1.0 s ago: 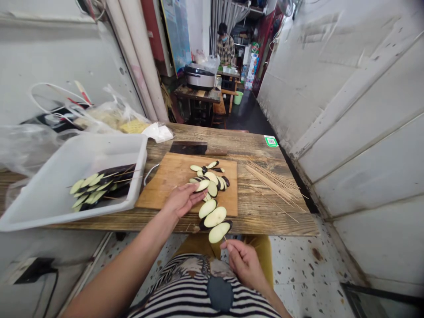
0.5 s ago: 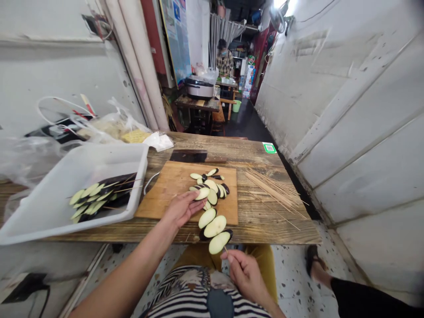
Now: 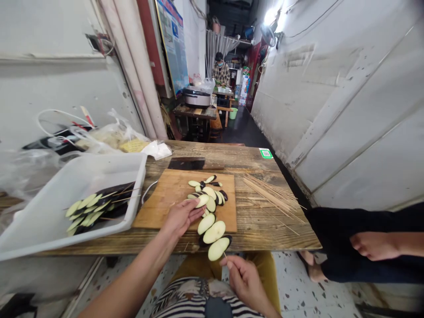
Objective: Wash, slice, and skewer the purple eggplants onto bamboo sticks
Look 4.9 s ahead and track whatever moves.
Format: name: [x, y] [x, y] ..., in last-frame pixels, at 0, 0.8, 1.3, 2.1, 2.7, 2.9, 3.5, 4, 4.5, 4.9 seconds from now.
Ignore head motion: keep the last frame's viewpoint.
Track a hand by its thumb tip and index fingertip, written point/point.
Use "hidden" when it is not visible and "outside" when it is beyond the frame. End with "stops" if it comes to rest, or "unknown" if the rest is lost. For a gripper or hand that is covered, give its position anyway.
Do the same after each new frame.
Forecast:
bamboo skewer of eggplant slices: [214, 232] [213, 228] [213, 228] [213, 227] [213, 229] [211, 229] [211, 229] [212, 225] [213, 206] [190, 203]
small oval eggplant slice: [201, 201] [204, 200] [205, 200] [205, 201] [207, 202] [205, 202] [203, 202] [206, 203] [209, 189] [184, 187]
left hand: [199, 201]/[200, 201] [201, 197]/[204, 197] [203, 198]/[205, 198] [204, 197]/[206, 199] [204, 197]/[206, 199] [202, 198]/[205, 199] [201, 200]/[204, 200] [205, 200]/[205, 200] [181, 189]/[189, 187] [185, 205]/[191, 199]
right hand: [228, 262]/[219, 268] [225, 261]/[217, 267] [225, 261]/[217, 267] [226, 261]/[216, 264] [227, 268]/[217, 256] [226, 264]/[214, 269] [224, 264]/[215, 267] [224, 261]/[215, 263] [224, 239]/[215, 244] [209, 235]/[205, 236]

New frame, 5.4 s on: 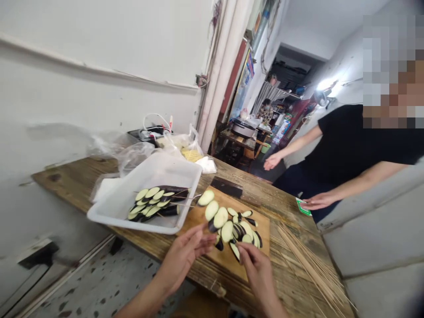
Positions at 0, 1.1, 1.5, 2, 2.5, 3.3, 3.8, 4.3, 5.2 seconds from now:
bamboo skewer of eggplant slices: [217, 215] [202, 241] [205, 244] [206, 242] [204, 228] [153, 175] [169, 188] hidden hidden
small oval eggplant slice: [206, 198] [190, 220] [193, 224] [195, 221] [192, 211] [141, 170] hidden hidden hidden
left hand: [203, 236]/[209, 228] [211, 264]/[205, 254] [211, 261]/[205, 246] [210, 259]/[209, 244] [207, 259]/[213, 255] unknown
right hand: [240, 247]/[234, 247] [230, 278]/[221, 281] [232, 282]/[222, 286] [231, 281]/[222, 281] [229, 259]/[222, 258] [178, 185]/[177, 184] [194, 198]/[198, 195] [301, 263]/[298, 260] [297, 261]/[293, 260]

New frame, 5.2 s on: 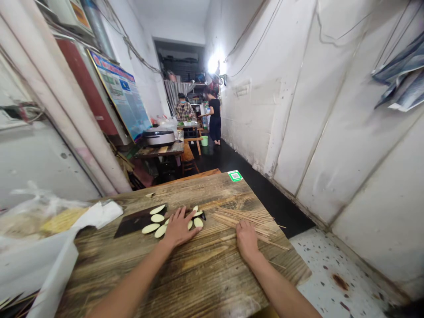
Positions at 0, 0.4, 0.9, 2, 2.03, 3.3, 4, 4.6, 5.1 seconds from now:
thin bamboo skewer: hidden hidden hidden [231, 225] [231, 225] [166, 317] [170, 315] [170, 310] [168, 312]
oval eggplant slice: hidden hidden hidden [163, 240] [165, 240] [153, 267] stops
left hand: [200, 227]/[195, 211] [196, 233]/[194, 216] [187, 244]/[190, 226] [166, 241]/[166, 233] [166, 242]/[165, 234] [144, 271]/[150, 264] [146, 270]/[150, 265] [149, 269]/[154, 262] [148, 267]/[155, 261]
right hand: [239, 229]/[237, 230] [238, 229]/[237, 231] [239, 227]/[237, 229] [239, 235]/[230, 222] [238, 238]/[228, 224] outside outside outside/[165, 315] outside/[164, 316]

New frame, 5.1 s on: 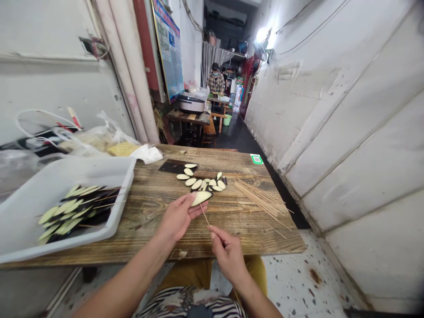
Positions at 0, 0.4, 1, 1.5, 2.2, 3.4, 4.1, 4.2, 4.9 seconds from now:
thin bamboo skewer: [209, 225] [209, 227] [209, 224] [212, 224] [220, 241] [225, 242] [222, 245] stops
oval eggplant slice: [201, 198] [201, 199] [204, 200] [209, 205] [210, 208] [209, 206] [210, 211] [211, 212] [214, 213]
left hand: [196, 195]/[200, 194] [198, 196]/[200, 195] [202, 197]/[203, 196] [207, 202]/[209, 199] [208, 206]/[209, 203] [207, 203]/[209, 201] [205, 207]/[208, 204] [206, 208]/[209, 204] [210, 210]/[211, 205]
right hand: [212, 234]/[205, 227] [212, 235]/[204, 227] [211, 230]/[203, 225] [211, 222]/[203, 222] [216, 239]/[206, 226] [222, 239]/[213, 223] [220, 245]/[212, 226] [221, 246]/[213, 226] [225, 244]/[212, 238]

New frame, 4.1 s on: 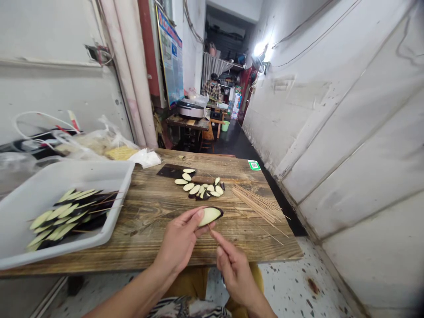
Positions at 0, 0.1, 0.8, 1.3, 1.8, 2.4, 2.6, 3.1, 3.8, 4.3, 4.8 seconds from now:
thin bamboo skewer: [221, 250] [222, 250] [220, 248] [216, 241] [222, 236] [223, 227] [221, 227] [212, 229] [214, 233] stops
oval eggplant slice: [209, 216] [210, 217] [214, 218] [213, 218] [224, 232] [227, 234] [224, 235] [217, 237] [221, 244] stops
oval eggplant slice: hidden hidden hidden hidden [194, 189] [197, 189] [197, 188] [199, 199] [201, 196] stops
left hand: [205, 212]/[207, 209] [206, 212]/[208, 209] [209, 215]/[210, 210] [207, 213]/[208, 208] [215, 223]/[218, 221] [197, 194]/[192, 193] [199, 192]/[198, 188] [197, 200]/[199, 198] [195, 198]/[198, 195] [200, 199]/[201, 192] [200, 199]/[203, 193]
right hand: [219, 251]/[210, 231] [220, 251]/[211, 232] [224, 249]/[211, 243] [217, 245]/[208, 242] [225, 245]/[218, 251] [228, 246]/[221, 253] [226, 246]/[219, 253] [219, 250]/[210, 250] [224, 260]/[214, 257] stops

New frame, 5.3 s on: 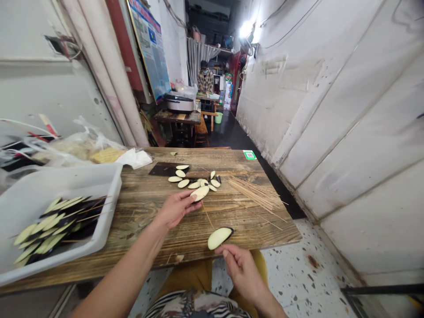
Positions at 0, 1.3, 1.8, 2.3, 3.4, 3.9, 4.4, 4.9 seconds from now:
thin bamboo skewer: [213, 228] [210, 224] [211, 223] [215, 219] [229, 214] [238, 214] [234, 215] [232, 219]
oval eggplant slice: [220, 238] [216, 233] [217, 232] [219, 225] [229, 220] [241, 220] [237, 222] [234, 225]
oval eggplant slice: [199, 193] [201, 189] [202, 190] [213, 200] [229, 204] [238, 208] [235, 209] [231, 213]
oval eggplant slice: hidden hidden hidden hidden hidden hidden [198, 185] [189, 189]
left hand: [198, 196]/[201, 191] [195, 189]/[198, 186] [198, 188]/[200, 185] [210, 197]/[211, 194] [198, 215]/[199, 213] [197, 200]/[193, 195] [202, 191]/[199, 184] [185, 194]/[183, 187]
right hand: [222, 249]/[214, 254] [219, 248]/[208, 248] [219, 247]/[209, 246] [221, 238]/[210, 240] [239, 230]/[234, 233] [244, 231]/[239, 235] [238, 233]/[231, 234] [235, 235]/[228, 237]

